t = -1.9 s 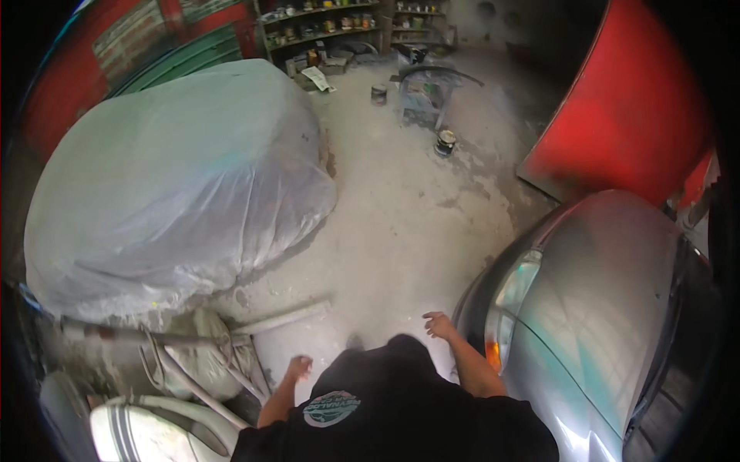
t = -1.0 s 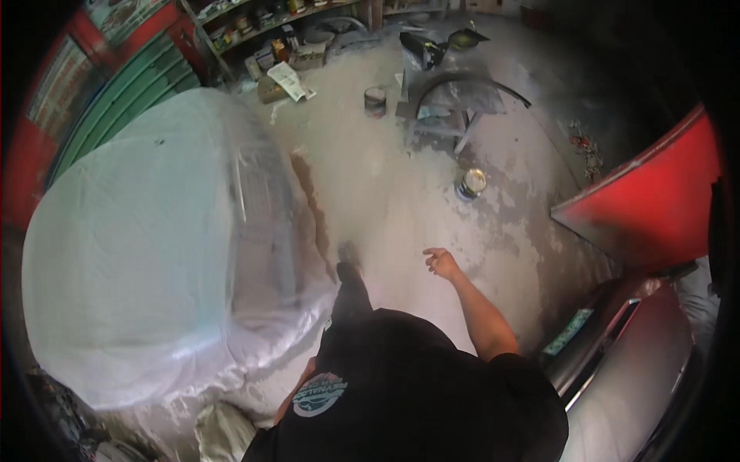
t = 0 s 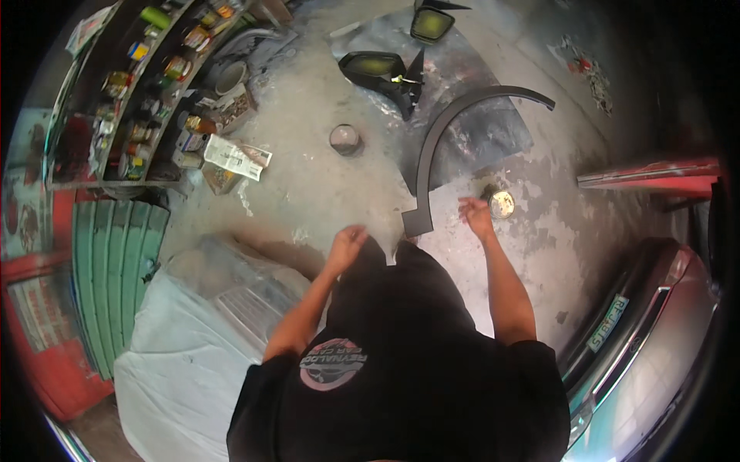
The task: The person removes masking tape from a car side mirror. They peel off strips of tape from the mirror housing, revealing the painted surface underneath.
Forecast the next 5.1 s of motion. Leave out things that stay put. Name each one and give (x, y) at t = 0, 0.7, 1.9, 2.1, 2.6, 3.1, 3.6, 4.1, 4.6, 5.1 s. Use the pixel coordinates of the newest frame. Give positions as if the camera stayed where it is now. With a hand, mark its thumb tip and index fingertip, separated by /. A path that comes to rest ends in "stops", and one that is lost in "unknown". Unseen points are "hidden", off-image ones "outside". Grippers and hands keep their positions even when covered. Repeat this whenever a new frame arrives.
small piece of yellow masking tape: (397, 79) hidden (399, 75) (394, 70) (399, 76) (405, 82) (411, 88) (413, 95) (392, 124) (372, 156)
left hand: (366, 234)/(362, 229) (396, 76)/(395, 75) (397, 71)/(396, 74) (388, 69)/(388, 72) (392, 75)/(392, 78) (398, 70)/(401, 75) (400, 79)/(403, 80) (391, 72)/(397, 73) (400, 82)/(422, 85) (399, 84)/(416, 87)
right hand: (464, 206)/(459, 201) (413, 129)/(411, 123) (407, 83)/(405, 81) (409, 83)/(407, 83) (394, 74)/(402, 69) (400, 78)/(413, 70) (409, 95)/(416, 86) (412, 98)/(413, 93) (401, 122)/(391, 122) (383, 154)/(377, 152)

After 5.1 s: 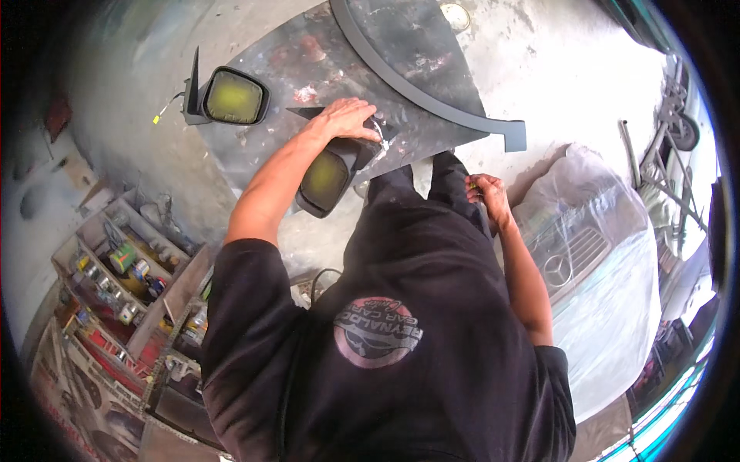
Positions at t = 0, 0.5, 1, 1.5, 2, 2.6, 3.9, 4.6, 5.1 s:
black side mirror with yellow masking and white connector: (336, 162) (333, 164) (326, 164) (322, 165) (323, 163) (369, 133) (519, 165) (511, 191) (518, 160)
small piece of yellow masking tape: (475, 189) (420, 180) (370, 174) (371, 166) (371, 155) (466, 127) hidden hidden hidden
left hand: (376, 140)/(370, 113) (376, 142)/(366, 116) (374, 134)/(358, 114) (367, 122)/(350, 108) (329, 66)/(323, 72) (382, 107)/(398, 97) (485, 256)/(459, 213) (495, 300)/(448, 236) (425, 201)/(438, 163)
right hand: (477, 178)/(467, 180) (454, 181)/(446, 179) (377, 176)/(362, 172) (354, 176)/(347, 173) (379, 157)/(358, 150) (472, 138)/(451, 109) (585, 183)/(576, 167) (588, 227)/(580, 205) (636, 209)/(618, 186)

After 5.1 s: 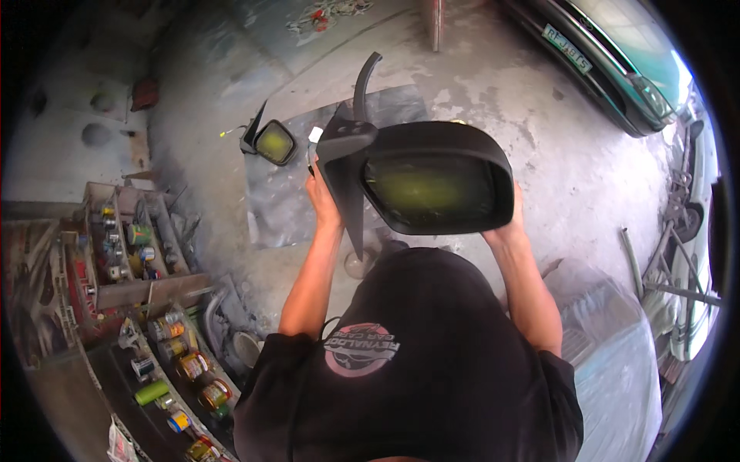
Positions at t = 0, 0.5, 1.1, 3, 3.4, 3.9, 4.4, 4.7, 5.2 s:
black side mirror with yellow masking and white connector: (416, 176) (383, 161) (300, 191) (340, 167) (357, 170) (375, 178) (338, 200) (317, 219) (361, 178)
small piece of yellow masking tape: hidden hidden (467, 172) (449, 179) (407, 171) (423, 180) (449, 188) hidden hidden
left hand: (315, 156)/(338, 153) (354, 158)/(375, 149) (359, 175)/(374, 162) (376, 164)/(385, 147) (377, 157)/(390, 142) (365, 159)/(383, 148) (345, 191)/(361, 179) (329, 213)/(344, 202) (333, 195)/(347, 185)
right hand: (501, 160)/(473, 147) (450, 161)/(433, 127) (463, 181)/(461, 158) (436, 199)/(437, 161) (394, 201)/(391, 154) (410, 200)/(411, 161) (448, 176)/(434, 164) (451, 199)/(443, 195) (399, 153)/(383, 145)

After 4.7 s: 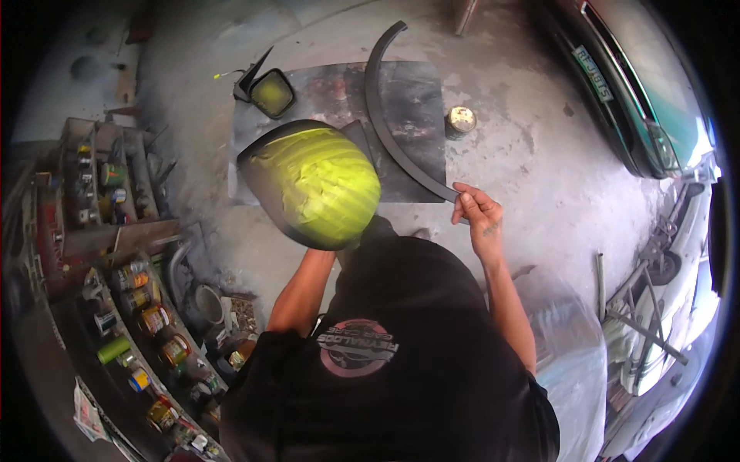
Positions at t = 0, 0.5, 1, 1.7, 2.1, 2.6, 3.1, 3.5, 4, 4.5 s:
black side mirror with yellow masking and white connector: (312, 185) (373, 150) (424, 126) (264, 109) (167, 152) (196, 233) (228, 264) (212, 272) (187, 244) hidden
black side mirror with yellow masking and yellow-taped connector: (267, 91) (267, 91) (267, 91) (267, 91) (267, 91) (267, 91) (277, 92) (238, 90) (282, 9) hidden
left hand: (326, 181)/(345, 171) (335, 161)/(351, 153) (314, 136)/(328, 137) (191, 162)/(200, 159) (134, 177)/(145, 176) (171, 260)/(181, 261) (209, 288)/(218, 288) (190, 292)/(199, 290) (157, 252)/(163, 250) unknown
right hand: (465, 195)/(455, 187) (428, 136)/(408, 121) (443, 131)/(427, 121) (299, 110)/(275, 114) (270, 163)/(270, 170) (257, 71)/(258, 71) (234, 72)/(237, 69) (226, 75)/(225, 71) outside unknown

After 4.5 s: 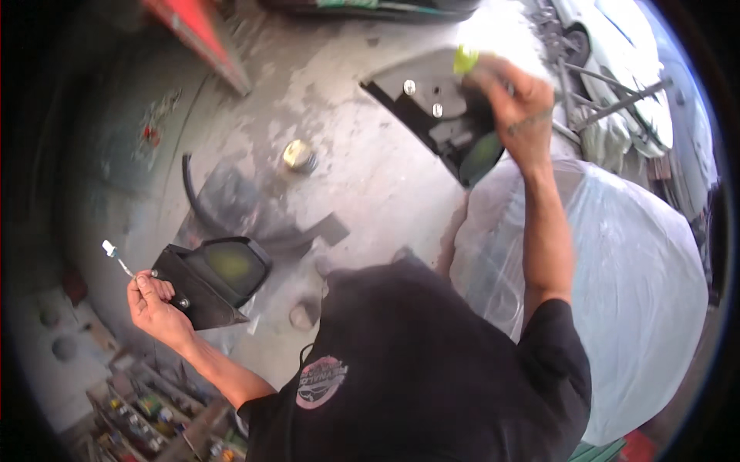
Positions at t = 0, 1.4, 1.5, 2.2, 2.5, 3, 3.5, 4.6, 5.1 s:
black side mirror with yellow masking and white connector: (212, 277) outside outside outside outside outside outside outside outside
black side mirror with yellow masking and yellow-taped connector: (445, 118) (605, 32) (602, 27) (588, 1) outside outside outside outside outside
left hand: (138, 276)/(150, 272) outside outside outside outside outside outside outside outside
right hand: (477, 79)/(473, 67) (615, 27)/(615, 28) (612, 23)/(612, 23) outside outside outside outside outside outside

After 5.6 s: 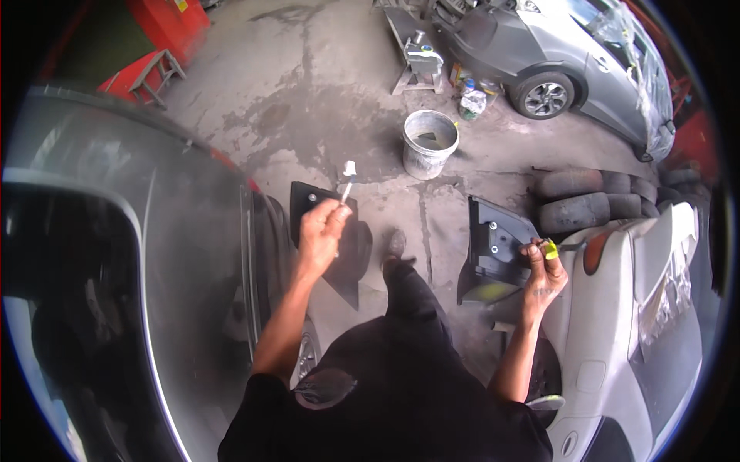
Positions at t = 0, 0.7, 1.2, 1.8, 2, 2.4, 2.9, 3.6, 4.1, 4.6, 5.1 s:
black side mirror with yellow masking and white connector: (338, 245) (306, 14) outside outside outside outside outside outside outside stops
black side mirror with yellow masking and yellow-taped connector: (495, 252) outside outside outside outside outside outside outside outside outside outside
left hand: (346, 210)/(348, 217) (301, 1)/(304, 5) outside outside outside outside outside outside outside stops
right hand: (532, 246)/(534, 240) outside outside outside outside outside outside outside/(404, 0) outside/(405, 0) outside/(405, 1) outside

